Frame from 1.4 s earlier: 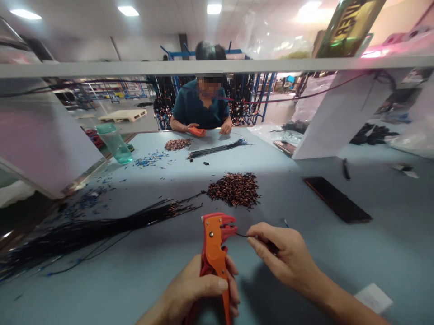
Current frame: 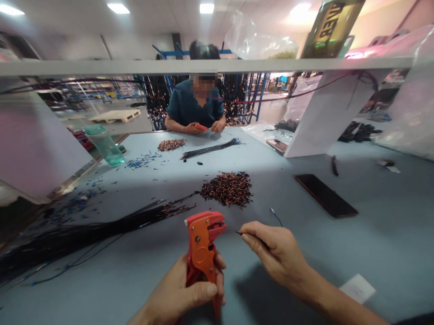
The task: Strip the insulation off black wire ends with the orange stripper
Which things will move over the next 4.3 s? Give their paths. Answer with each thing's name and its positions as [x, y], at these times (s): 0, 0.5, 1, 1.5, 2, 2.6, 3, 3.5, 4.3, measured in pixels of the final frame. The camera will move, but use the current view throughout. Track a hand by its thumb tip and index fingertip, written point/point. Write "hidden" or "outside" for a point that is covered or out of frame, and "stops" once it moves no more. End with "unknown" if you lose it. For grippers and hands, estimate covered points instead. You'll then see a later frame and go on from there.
orange and red wire stripper: [203, 254] [208, 267] [221, 275] [220, 275] [203, 259] [213, 264] stops
single black wire: [262, 242] [264, 243] [262, 244] [262, 246] [271, 241] [265, 245] [263, 248] [264, 248] [264, 244]
left hand: [216, 288]/[221, 267] [210, 272]/[216, 260] [207, 264]/[215, 249] [207, 263]/[213, 249] [218, 296]/[224, 282] [225, 311]/[233, 294] [227, 307]/[234, 293] [233, 303]/[228, 308] [233, 294]/[222, 295]
right hand: [245, 236]/[243, 245] [245, 236]/[241, 244] [238, 242]/[239, 253] [241, 245]/[241, 255] [254, 237]/[250, 242] [250, 242]/[244, 247] [249, 241]/[242, 246] stops

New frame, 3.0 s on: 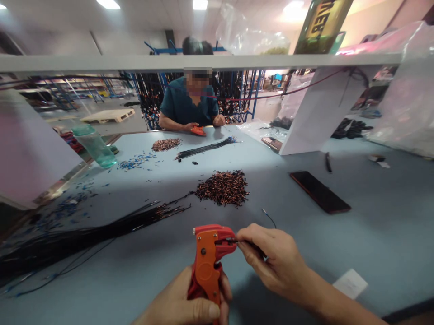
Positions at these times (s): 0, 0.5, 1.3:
left hand: [221, 312]/[229, 296] [228, 306]/[223, 311] [228, 297]/[217, 298]

